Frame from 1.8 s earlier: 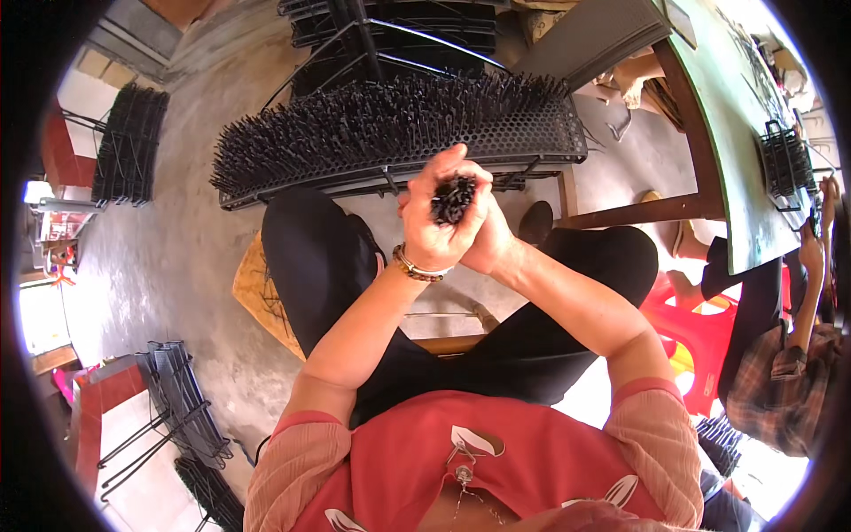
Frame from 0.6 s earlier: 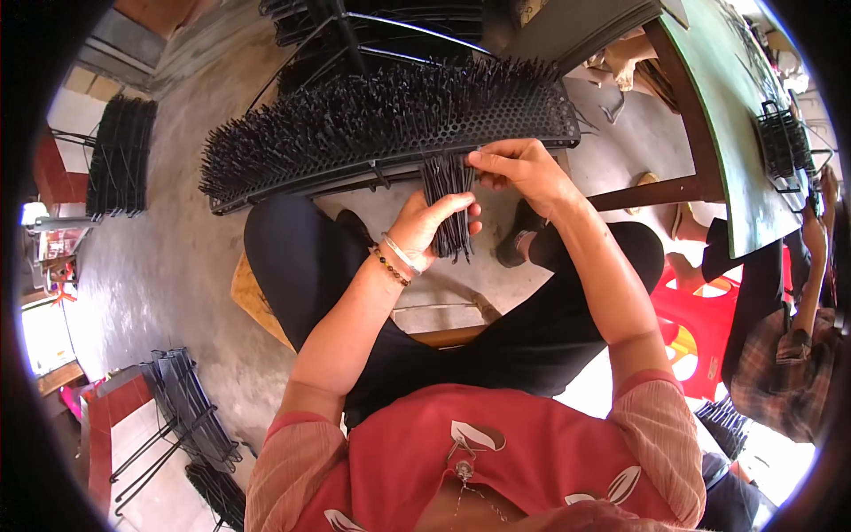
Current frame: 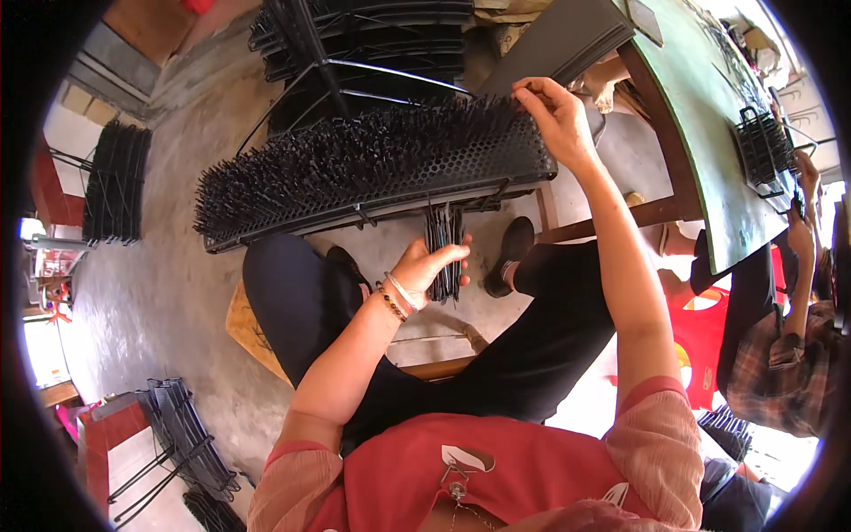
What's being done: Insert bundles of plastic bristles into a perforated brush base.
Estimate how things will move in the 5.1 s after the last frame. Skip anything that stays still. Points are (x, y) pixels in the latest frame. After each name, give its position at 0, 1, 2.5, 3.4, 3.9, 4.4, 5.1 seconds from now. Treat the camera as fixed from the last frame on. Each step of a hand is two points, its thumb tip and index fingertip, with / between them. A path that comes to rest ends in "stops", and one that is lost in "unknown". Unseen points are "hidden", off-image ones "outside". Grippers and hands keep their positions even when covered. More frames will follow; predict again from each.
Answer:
right hand: (524, 94)/(519, 90) (547, 91)/(549, 85) (540, 89)/(544, 73) (528, 96)/(535, 81) (521, 96)/(527, 82) (523, 98)/(527, 94) (523, 99)/(523, 91)

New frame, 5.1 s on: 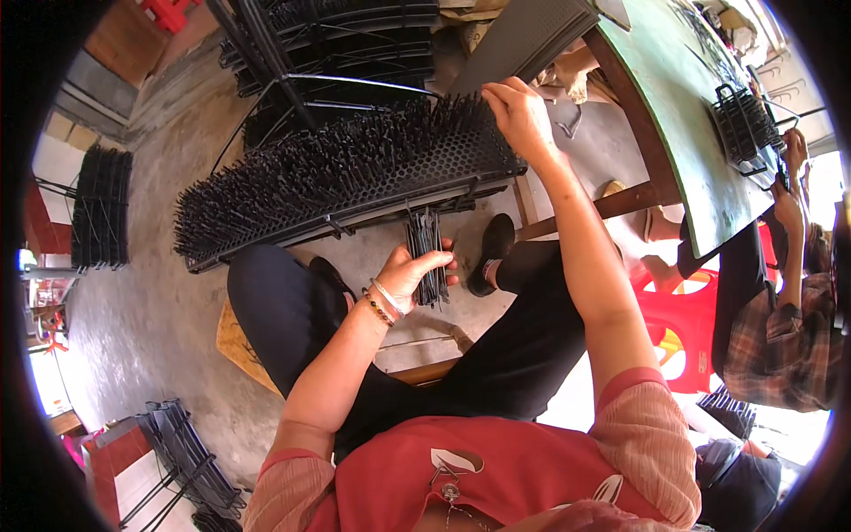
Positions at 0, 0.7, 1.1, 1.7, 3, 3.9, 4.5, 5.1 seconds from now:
bundle of black plastic bristles: (427, 257) (428, 256) (428, 257) (431, 256) (423, 243) (445, 259) (439, 256) (428, 240)
left hand: (446, 254)/(449, 245) (449, 255)/(451, 246) (449, 258)/(450, 247) (451, 256)/(452, 246) (448, 242)/(445, 227) (466, 261)/(471, 248) (463, 259)/(464, 250) (454, 236)/(452, 224)
right hand: (487, 96)/(488, 87) (483, 85)/(492, 88) (481, 98)/(488, 99) (489, 94)/(495, 94) (485, 163)/(485, 158) (520, 79)/(522, 79) (493, 89)/(498, 86) (470, 185)/(469, 180)

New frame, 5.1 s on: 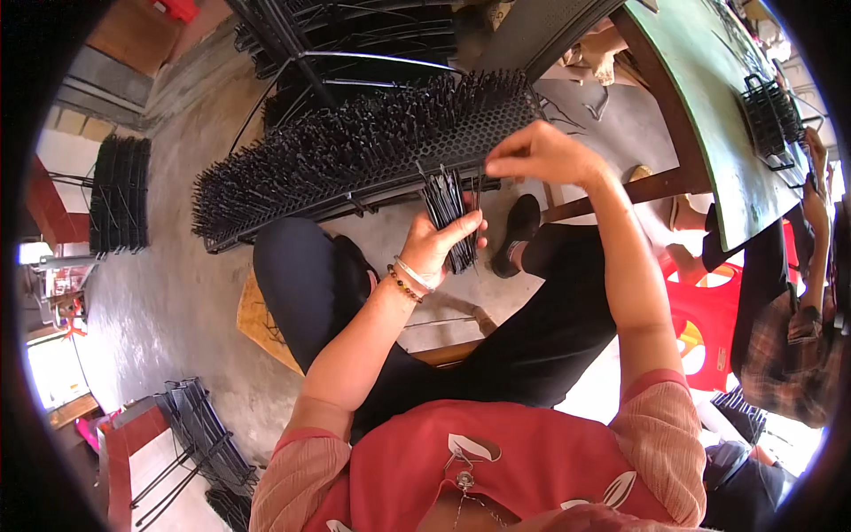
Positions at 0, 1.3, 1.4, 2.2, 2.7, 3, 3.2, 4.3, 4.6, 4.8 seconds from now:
bundle of black plastic bristles: (451, 221) (461, 234) (460, 234) (457, 232) (458, 233) (459, 234) (457, 233) (446, 222) (461, 233) (466, 238)
left hand: (477, 218)/(476, 205) (482, 235)/(484, 222) (482, 235)/(483, 222) (481, 231)/(481, 220) (482, 232)/(481, 220) (484, 234)/(482, 221) (482, 234)/(481, 221) (469, 213)/(471, 201) (478, 228)/(484, 217) (486, 235)/(493, 227)
right hand: (494, 166)/(494, 160) (533, 75)/(539, 59) (530, 78)/(535, 64) (532, 79)/(537, 74) (534, 77)/(534, 71) (526, 75)/(529, 71) (527, 74)/(533, 69) (474, 197)/(474, 192) (534, 91)/(537, 79) (532, 72)/(540, 54)

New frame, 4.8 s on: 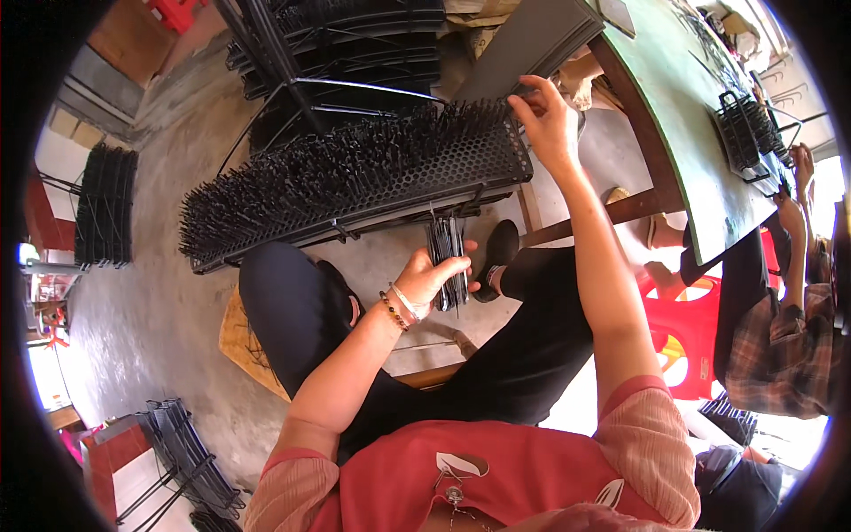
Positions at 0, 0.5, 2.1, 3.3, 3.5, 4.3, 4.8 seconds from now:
bundle of black plastic bristles: (448, 262) (440, 261) (435, 255) (435, 256) (440, 258) (431, 251) (422, 250)
left hand: (467, 259)/(473, 251) (466, 258)/(467, 251) (454, 246)/(456, 242) (457, 252)/(459, 244) (458, 253)/(462, 245) (448, 238)/(456, 223) (437, 233)/(444, 225)
right hand: (513, 101)/(522, 82) (506, 103)/(514, 89) (531, 95)/(528, 91) (514, 106)/(517, 102) (515, 108)/(521, 103) (442, 219)/(449, 222) (457, 183)/(458, 192)

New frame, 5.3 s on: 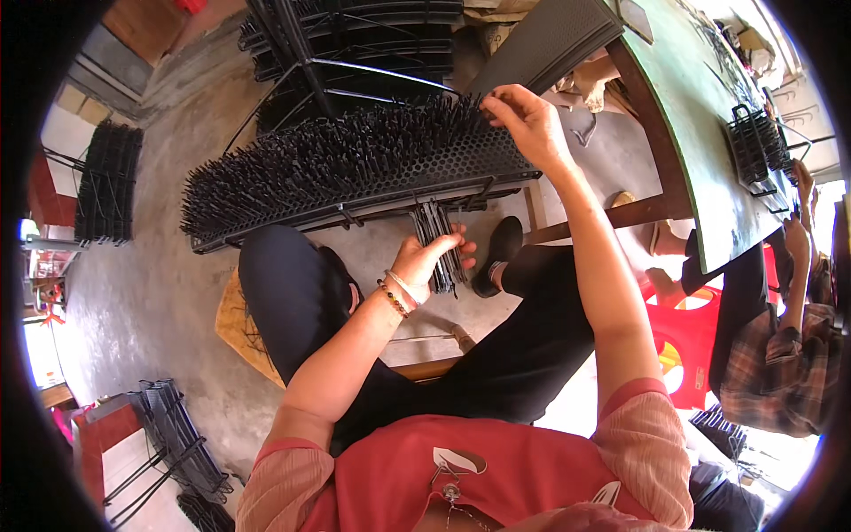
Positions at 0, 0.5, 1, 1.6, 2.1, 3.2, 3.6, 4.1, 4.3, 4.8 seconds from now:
left hand: (456, 236)/(462, 230) (456, 237)/(463, 231) (456, 236)/(462, 231) (457, 238)/(462, 233) (459, 240)/(464, 235) (463, 244)/(467, 234) (456, 229)/(460, 218) (460, 236)/(469, 229) (471, 251)/(479, 243) (469, 254)/(474, 241)
right hand: (493, 103)/(491, 101) (481, 109)/(483, 103) (474, 118)/(473, 105) (477, 113)/(479, 105) (478, 109)/(482, 101) (479, 119)/(471, 102) (475, 154)/(476, 145) (516, 114)/(513, 106) (516, 99)/(518, 87) (499, 103)/(502, 94)

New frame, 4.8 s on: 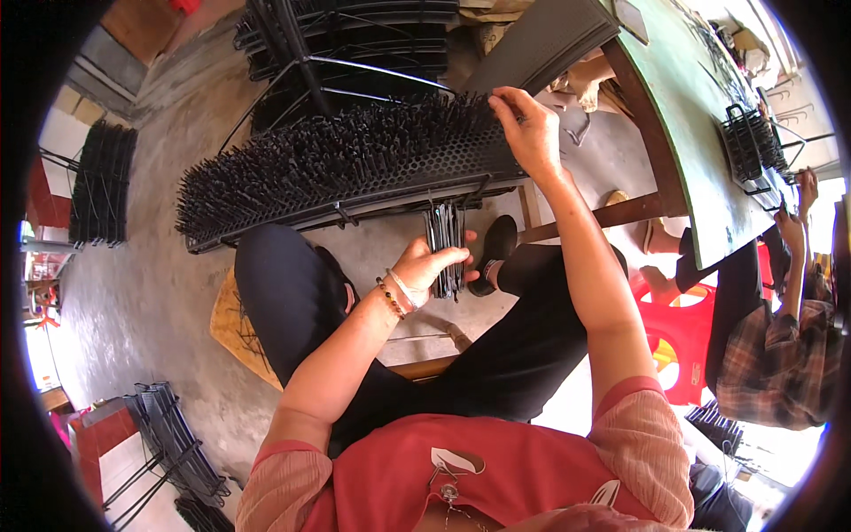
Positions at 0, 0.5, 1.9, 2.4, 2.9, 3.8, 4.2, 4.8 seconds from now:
bundle of black plastic bristles: (445, 250) (438, 240) (439, 235) (426, 233) (434, 238) (434, 241) (433, 240) (442, 246)
left hand: (466, 251)/(471, 239) (463, 236)/(465, 226) (459, 229)/(461, 213) (446, 224)/(450, 213) (456, 234)/(460, 223) (456, 237)/(459, 224) (456, 237)/(459, 225) (462, 242)/(470, 232)
right hand: (497, 102)/(500, 93) (490, 106)/(494, 99) (453, 200)/(458, 204) (518, 113)/(512, 110) (507, 102)/(507, 95) (507, 108)/(509, 100) (496, 113)/(498, 100) (503, 105)/(508, 96)

